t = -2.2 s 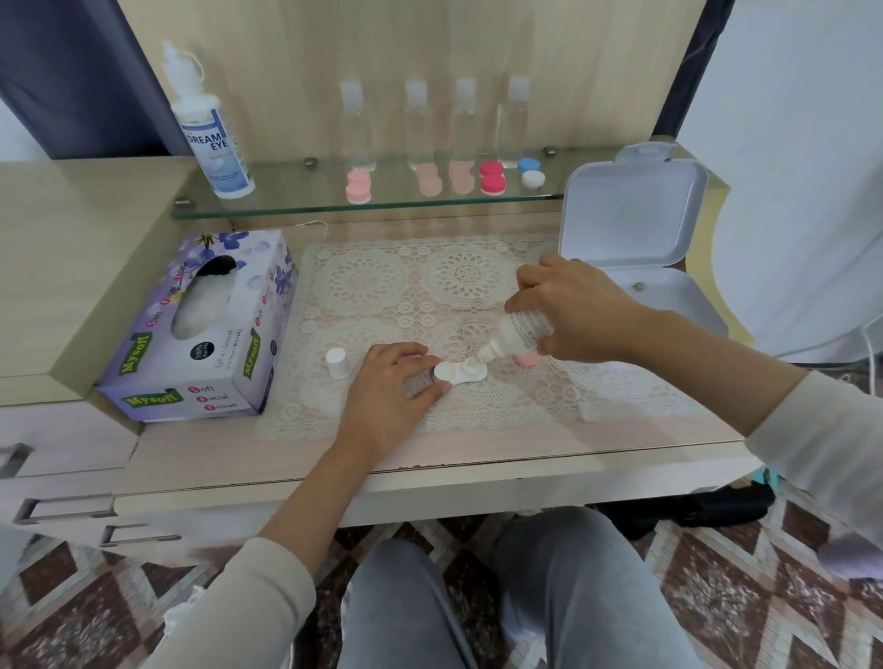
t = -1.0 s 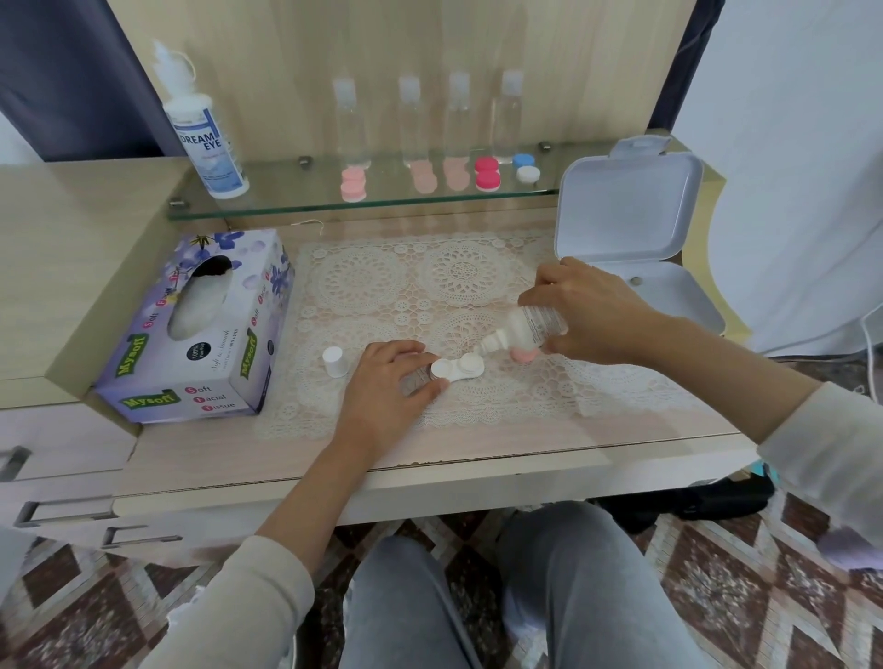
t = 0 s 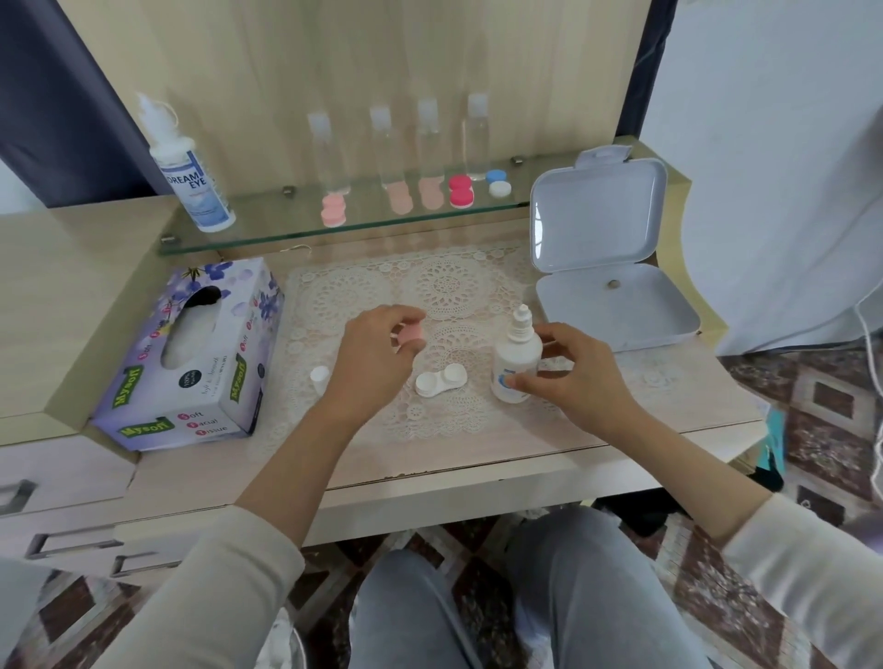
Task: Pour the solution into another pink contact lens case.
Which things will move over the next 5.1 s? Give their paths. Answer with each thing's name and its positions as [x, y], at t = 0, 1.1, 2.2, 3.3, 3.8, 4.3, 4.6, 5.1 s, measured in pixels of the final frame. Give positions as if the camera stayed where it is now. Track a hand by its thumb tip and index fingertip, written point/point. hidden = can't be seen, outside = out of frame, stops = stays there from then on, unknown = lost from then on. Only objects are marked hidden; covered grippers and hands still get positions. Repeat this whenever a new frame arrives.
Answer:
small white solution bottle: [516, 361] [507, 359] [508, 362] [515, 277] stops
white bottle cap: [320, 378] [436, 298] [512, 315] [523, 229] [518, 235] stops
pink lens case lid: [410, 334] [400, 372] [400, 372] [400, 372] [400, 372] [396, 378] [414, 376] [426, 384]
left hand: [420, 335]/[424, 307] [446, 304]/[450, 267] [488, 303]/[548, 300] [358, 387]/[364, 363] [359, 382]/[362, 357] [399, 381]/[405, 356] [421, 381]/[420, 358] [439, 386]/[439, 365]
right hand: [504, 377]/[517, 333] [494, 375]/[519, 334] [492, 375]/[520, 337] [503, 286]/[527, 248] [505, 278]/[542, 234] [450, 379]/[445, 343] [448, 376]/[442, 355] [445, 380]/[443, 361]

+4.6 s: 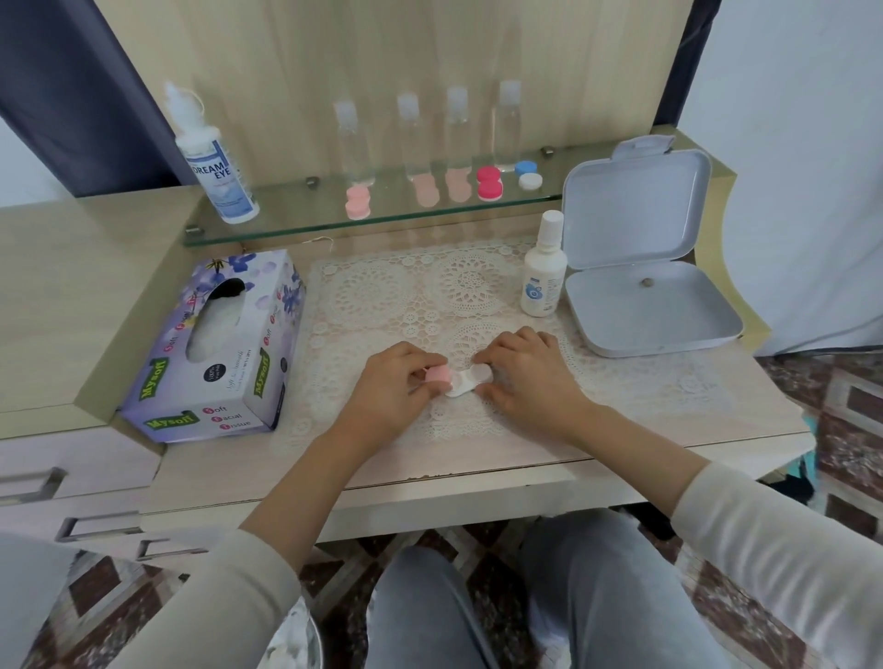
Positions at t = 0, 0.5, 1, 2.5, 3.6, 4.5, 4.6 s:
pink lens case lid: [439, 375] [450, 383] [451, 385] [448, 382] [450, 386] stops
pink lens case lid: hidden hidden hidden [506, 353] [476, 382] stops
left hand: [446, 380]/[444, 356] [463, 386]/[463, 364] [453, 387]/[459, 367] [458, 394]/[451, 350] [456, 395]/[451, 364] [453, 390]/[451, 365] [451, 395]/[449, 371]
right hand: [473, 376]/[466, 353] [470, 380]/[468, 360] [470, 381]/[469, 362] [494, 350]/[483, 334] [485, 378]/[466, 368] [482, 376]/[473, 372] [484, 377]/[469, 364]

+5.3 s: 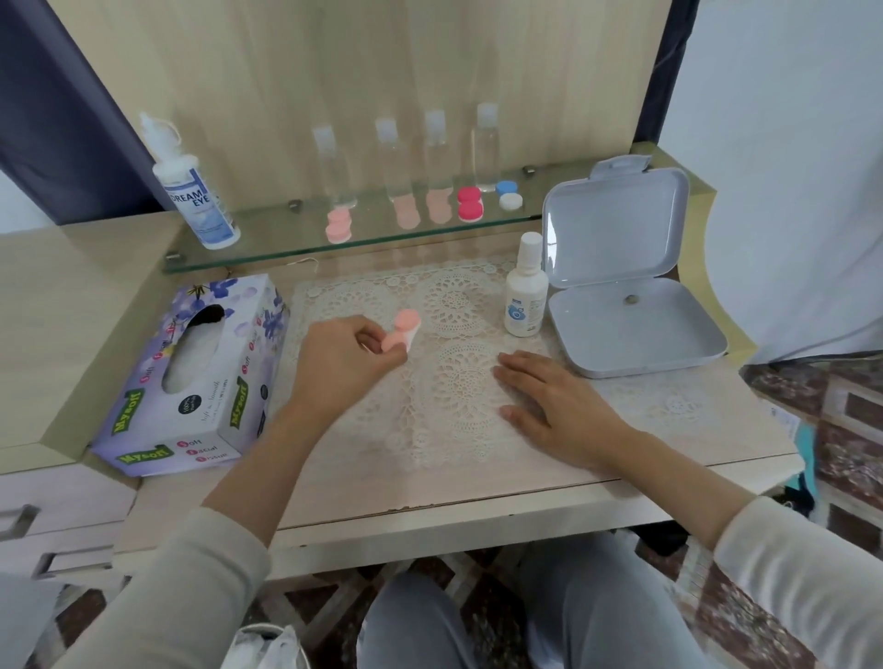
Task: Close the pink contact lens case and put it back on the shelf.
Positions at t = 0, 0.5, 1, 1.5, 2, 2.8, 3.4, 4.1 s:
white contact lens case base: [404, 334] [374, 212] [371, 217] stops
pink lens case lid: [395, 341] [370, 216] [369, 222] stops
pink lens case lid: [407, 320] [376, 204] [374, 209] [378, 210] [375, 210] stops
transparent contact lens case base: [407, 214] [407, 214] [407, 214] [407, 214] [412, 249] [421, 312] [446, 388] [447, 398]
translucent peach lens case lid: [408, 218] [408, 218] [408, 218] [408, 218] [411, 253] [417, 318] [433, 393] [434, 400]
translucent peach lens case lid: [404, 203] [404, 203] [404, 203] [404, 203] [411, 237] [424, 301] [458, 380] [462, 392]
left hand: [402, 347]/[393, 341] [376, 213]/[354, 227] [376, 215]/[354, 226] [373, 189]/[351, 188] [423, 205]/[416, 193] [433, 310]/[433, 297] [437, 403]/[447, 379] [426, 405]/[440, 381]
right hand: [501, 407]/[491, 364] [499, 406]/[493, 373] [498, 407]/[493, 374] [499, 408]/[493, 374] [499, 407]/[494, 375] [498, 406]/[494, 373] [491, 404]/[484, 356] [463, 397]/[452, 386]

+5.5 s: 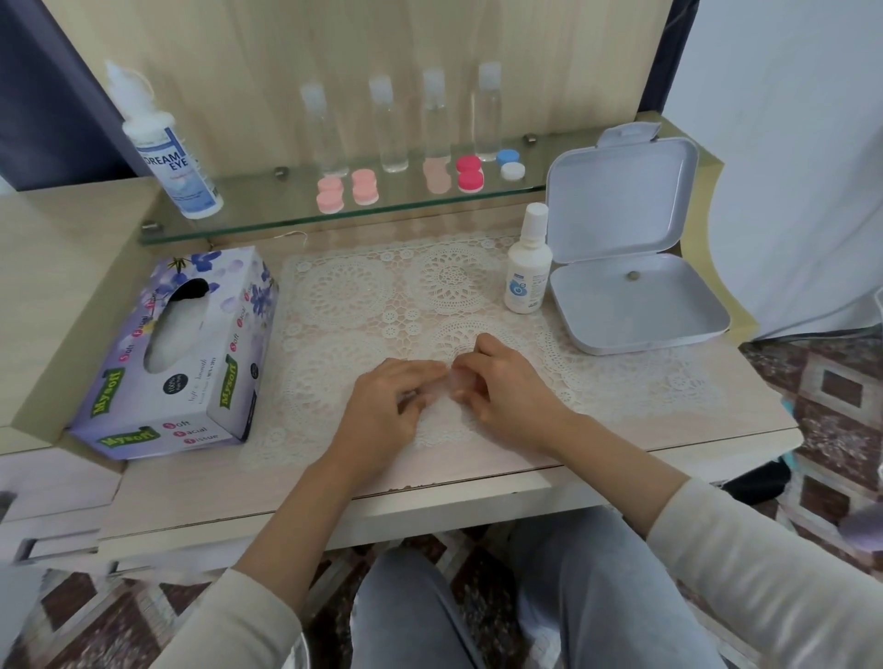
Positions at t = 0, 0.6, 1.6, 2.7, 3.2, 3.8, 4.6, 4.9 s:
transparent contact lens case base: [447, 386] [445, 385] [442, 381] [443, 383] [441, 383] [441, 381] [444, 379] [473, 356]
translucent peach lens case lid: [433, 388] [429, 381] [388, 385] hidden hidden hidden hidden hidden
translucent peach lens case lid: [461, 378] [459, 379] [461, 377] [459, 375] [461, 376] [483, 346] hidden hidden
left hand: [431, 397]/[444, 362] [438, 385]/[433, 356] [434, 397]/[416, 356] [444, 391]/[435, 368] [443, 391]/[433, 367] [443, 393]/[433, 368] [446, 392]/[433, 361] [454, 379]/[439, 341]
right hand: [453, 384]/[450, 367] [450, 383]/[450, 362] [454, 386]/[450, 364] [461, 385]/[447, 356] [460, 375]/[446, 365] [476, 345]/[457, 333] [453, 384]/[452, 359] [480, 361]/[484, 335]

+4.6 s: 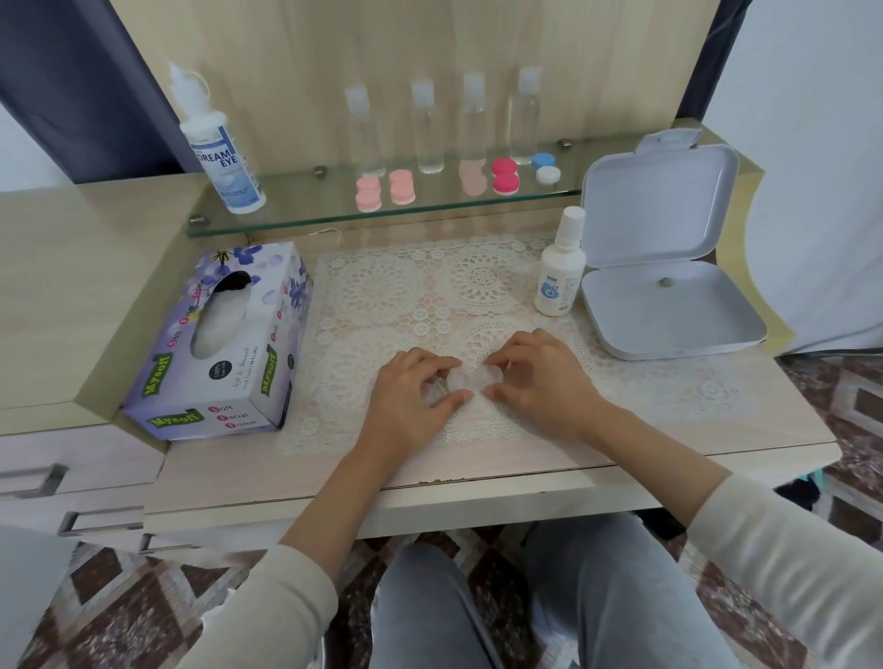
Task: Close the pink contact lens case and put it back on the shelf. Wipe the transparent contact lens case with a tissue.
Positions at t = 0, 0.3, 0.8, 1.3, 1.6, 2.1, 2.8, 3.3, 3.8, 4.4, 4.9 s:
transparent contact lens case base: [473, 378] [503, 356] [667, 296] [697, 285] [694, 282] [696, 286] [567, 342] [469, 374] stops
left hand: [476, 390]/[463, 360] [486, 378]/[470, 340] [565, 390]/[550, 343] [560, 388]/[548, 341] [562, 389]/[548, 341] [562, 388]/[549, 342] [425, 340]/[430, 325] [375, 385]/[376, 355] [379, 382]/[375, 356] [262, 316]/[275, 310] [223, 320]/[230, 300]
right hand: [482, 383]/[481, 359] [511, 361]/[515, 336] [668, 302]/[682, 286] [697, 296]/[682, 269] [710, 292]/[683, 271] [718, 293]/[687, 273] [564, 351]/[565, 325] [474, 375]/[479, 351] [469, 388]/[479, 338] [464, 391]/[478, 342] [471, 317]/[496, 359]

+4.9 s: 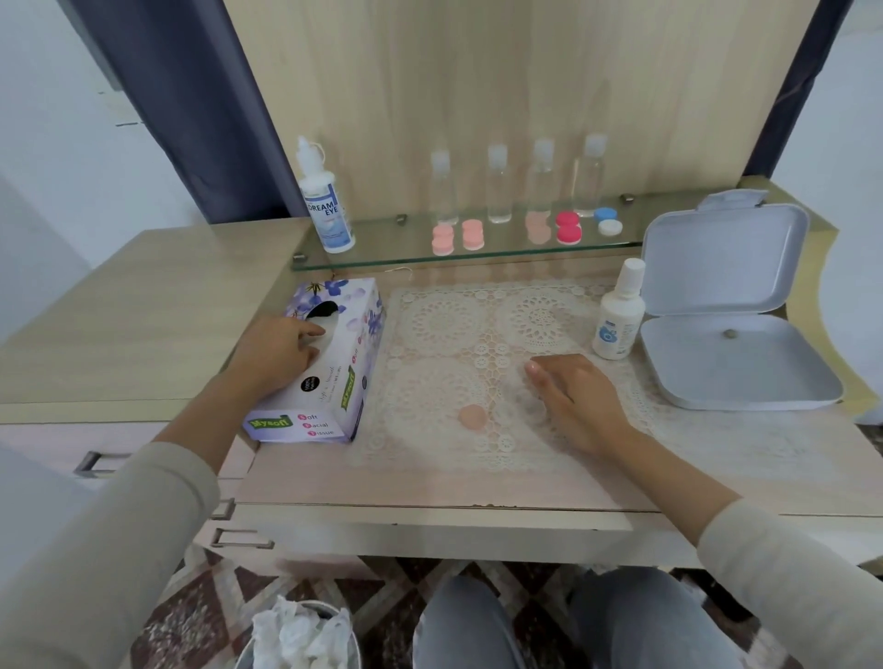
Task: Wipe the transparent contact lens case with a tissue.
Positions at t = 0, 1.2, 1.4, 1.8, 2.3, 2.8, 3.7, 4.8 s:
white tissue: [320, 335] [310, 324] [314, 302] [330, 328] [334, 321] [339, 331] [451, 344] [468, 388]
left hand: [313, 341]/[319, 325] [300, 271]/[316, 265] [302, 241]/[318, 232] [318, 309]/[332, 307] [341, 337]/[332, 309] [344, 325]/[334, 300] [436, 336]/[450, 303] [428, 362]/[446, 342]
right hand: [532, 354]/[553, 395] [539, 361]/[552, 400] [537, 361]/[551, 399] [533, 363]/[542, 398] [529, 366]/[528, 385] [529, 368]/[522, 376] [527, 340]/[520, 299] [503, 375]/[500, 369]

